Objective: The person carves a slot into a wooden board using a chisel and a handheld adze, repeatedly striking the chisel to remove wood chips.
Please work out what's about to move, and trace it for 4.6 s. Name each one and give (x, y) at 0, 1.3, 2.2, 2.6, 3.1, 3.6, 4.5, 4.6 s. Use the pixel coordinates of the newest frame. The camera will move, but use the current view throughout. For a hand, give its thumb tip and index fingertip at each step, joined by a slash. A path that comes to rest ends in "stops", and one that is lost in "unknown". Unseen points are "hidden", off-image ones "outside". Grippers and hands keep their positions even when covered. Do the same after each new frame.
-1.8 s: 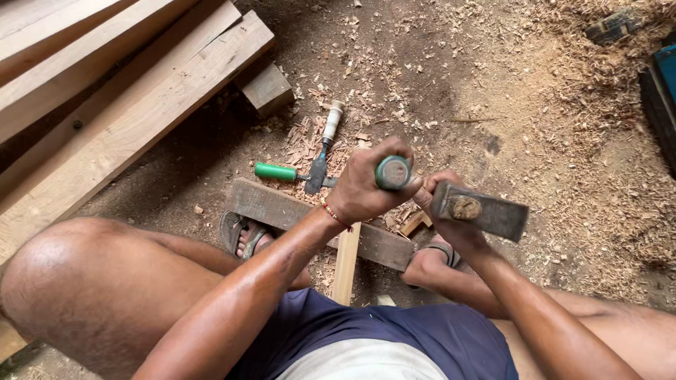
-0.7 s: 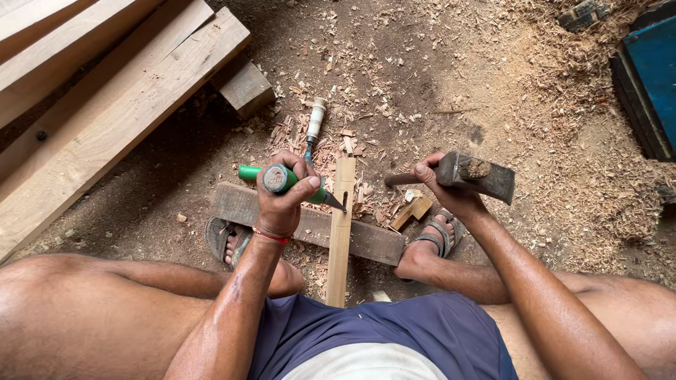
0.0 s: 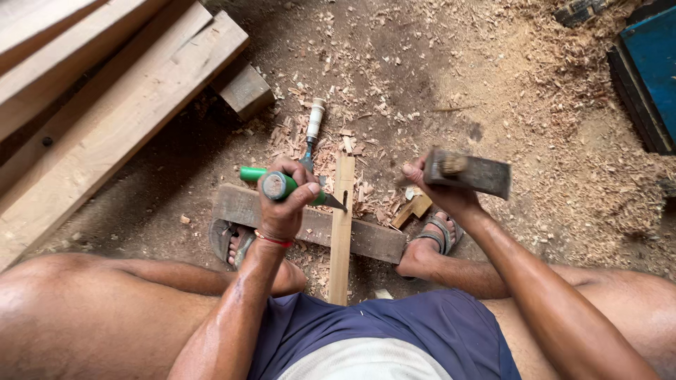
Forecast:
green-handled narrow chisel: (302, 192) (330, 194) (337, 200) (340, 202) (358, 178) (338, 183) (364, 240) (365, 241)
wooden-handled adze: (449, 172) (415, 198) (410, 213) (406, 207) (449, 186) (445, 183) (449, 173) (449, 175)
left hand: (318, 187)/(304, 184) (353, 206)/(342, 185) (358, 204)/(355, 194) (362, 216)/(358, 197) (402, 186)/(382, 168) (362, 196)/(354, 173) (383, 274)/(386, 258) (379, 281)/(387, 261)
right hand: (406, 173)/(413, 173) (371, 195)/(366, 177) (380, 212)/(389, 199) (366, 198)/(378, 189) (411, 178)/(414, 170) (411, 178)/(414, 173) (415, 171)/(416, 164) (414, 172)/(416, 166)

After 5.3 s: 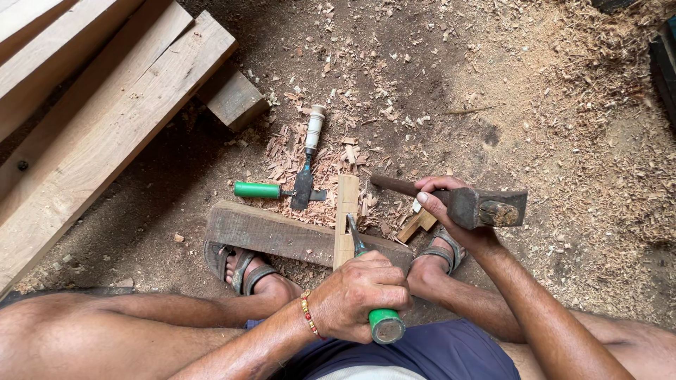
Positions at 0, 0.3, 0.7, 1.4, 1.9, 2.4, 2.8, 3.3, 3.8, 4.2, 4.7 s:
green-handled narrow chisel: (372, 285) (371, 286) (376, 285) (374, 277) (371, 286) (357, 277) (373, 282) (366, 281) (366, 275) (371, 247) (370, 231)
wooden-handled adze: (459, 205) (459, 206) (459, 205) (457, 206) (454, 205) (454, 205) (458, 209) (494, 256) (463, 315) (646, 333) (607, 279)
left hand: (390, 328)/(398, 311) (388, 329)/(398, 312) (390, 327)/(402, 313) (399, 311)/(400, 293) (386, 333)/(392, 313) (374, 315)/(373, 296) (393, 322)/(395, 304) (385, 317)/(389, 300) (388, 299)/(397, 278) (366, 273)/(386, 260) (368, 255)/(384, 245)
right hand: (420, 199)/(421, 193) (419, 199)/(420, 194) (420, 199)/(422, 194) (417, 200)/(419, 194) (413, 200)/(415, 194) (413, 200)/(415, 193) (413, 201)/(415, 192) (436, 236)/(448, 240) (416, 314)/(420, 277) (494, 289)/(497, 279) (522, 262)/(535, 261)

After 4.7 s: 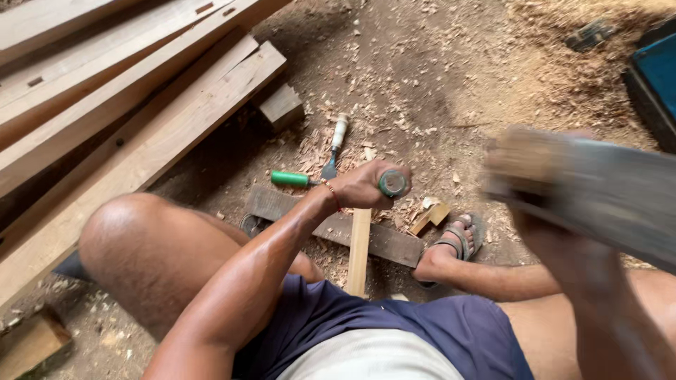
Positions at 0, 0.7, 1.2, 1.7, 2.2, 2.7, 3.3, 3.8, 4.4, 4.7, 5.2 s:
green-handled narrow chisel: (391, 185) (384, 187) (375, 189) (382, 171) (389, 218) (387, 237) (385, 233) (386, 231) (381, 233) (382, 229) (381, 223)
wooden-handled adze: (570, 190) (503, 228) (453, 214) (476, 214) (475, 193) (483, 179) (482, 179) (482, 181) (512, 233) (482, 244) (512, 218)
left hand: (388, 206)/(401, 196) (382, 208)/(396, 197) (376, 210)/(402, 187) (412, 190)/(394, 184) (404, 248)/(407, 229) (396, 271)/(406, 255) (393, 266)/(404, 248) (397, 264)/(404, 246) (390, 262)/(401, 243) (391, 261)/(400, 240) (393, 255)/(401, 233)
right hand: (508, 186)/(518, 188) (451, 196)/(467, 185) (430, 209)/(425, 190) (425, 192)/(433, 197) (444, 179)/(443, 184) (453, 167)/(453, 174) (452, 169)/(452, 174) (451, 170)/(451, 176) (477, 220)/(484, 233) (456, 244)/(468, 236) (440, 236)/(442, 220)

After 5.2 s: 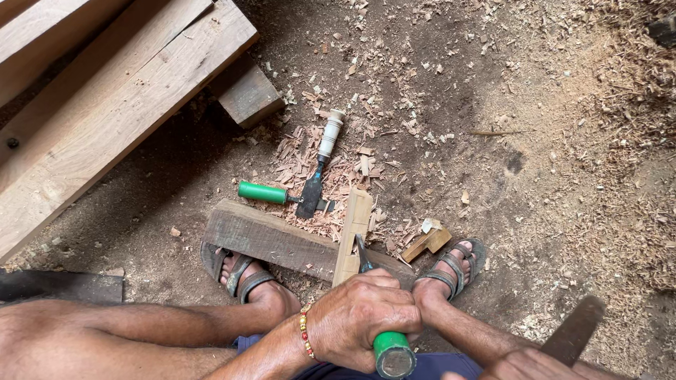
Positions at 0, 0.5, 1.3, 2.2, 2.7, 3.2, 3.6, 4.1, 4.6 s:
green-handled narrow chisel: (379, 311) (383, 310) (380, 279) (369, 268) (366, 258) (356, 247) (362, 257) (343, 260) (349, 261)
wooden-handled adze: (558, 350) (470, 359) (506, 340) (490, 337) outside (460, 352) (631, 378) (575, 316) (527, 300)
left hand: (391, 361)/(404, 338) (390, 343)/(411, 317) (374, 302)/(389, 289) (376, 290)/(397, 259) (373, 284)/(388, 265) (380, 259)/(381, 247) (392, 277)/(391, 264) (349, 279)/(357, 269) (360, 280)/(370, 277)
right hand: (454, 342)/(459, 323) (458, 345)/(452, 325) (448, 334)/(452, 319) (437, 328)/(455, 308) outside (420, 330)/(436, 323) (530, 346)/(555, 343) (494, 314)/(509, 319) (463, 312)/(484, 288)

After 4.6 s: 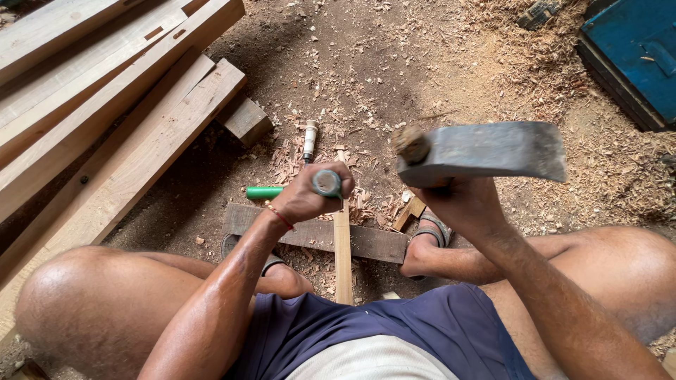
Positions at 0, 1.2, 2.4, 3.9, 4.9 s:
green-handled narrow chisel: (328, 186) (341, 206) (311, 139) (323, 174) (356, 189)
wooden-handled adze: (449, 158) (421, 214) (438, 182) (429, 193) (439, 214)
left hand: (342, 203)/(347, 194) (363, 215)/(380, 190) (347, 138)/(336, 141) (339, 192)/(337, 179) (372, 211)/(372, 195)
right hand: (411, 185)/(420, 162) (387, 209)/(393, 192) (399, 181)/(407, 177) (390, 199)/(396, 192) (407, 201)/(410, 185)

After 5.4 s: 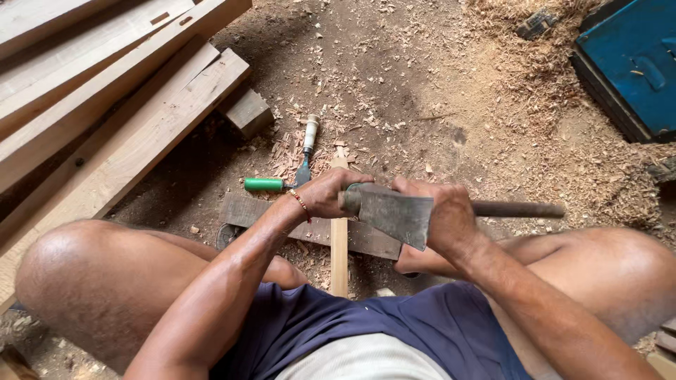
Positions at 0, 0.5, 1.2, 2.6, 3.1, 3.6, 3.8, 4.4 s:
green-handled narrow chisel: (346, 198) (346, 195) (345, 191) (298, 177) (298, 178) (297, 180) (301, 184) hidden
wooden-handled adze: (417, 211) (427, 208) (415, 198) (487, 137) (472, 140) (450, 146) (428, 133) (385, 184)
left hand: (362, 219)/(380, 195) (356, 203)/(377, 184) (361, 201)/(369, 191) (308, 184)/(292, 169) (310, 187)/(294, 170) (313, 185)/(301, 173) (322, 191)/(311, 179) (340, 196)/(333, 178)
right hand: (387, 201)/(394, 189) (386, 193)/(396, 186) (395, 191)/(395, 166) (434, 154)/(448, 156) (424, 159)/(438, 162) (408, 169)/(422, 171) (388, 172)/(395, 158) (357, 185)/(355, 179)

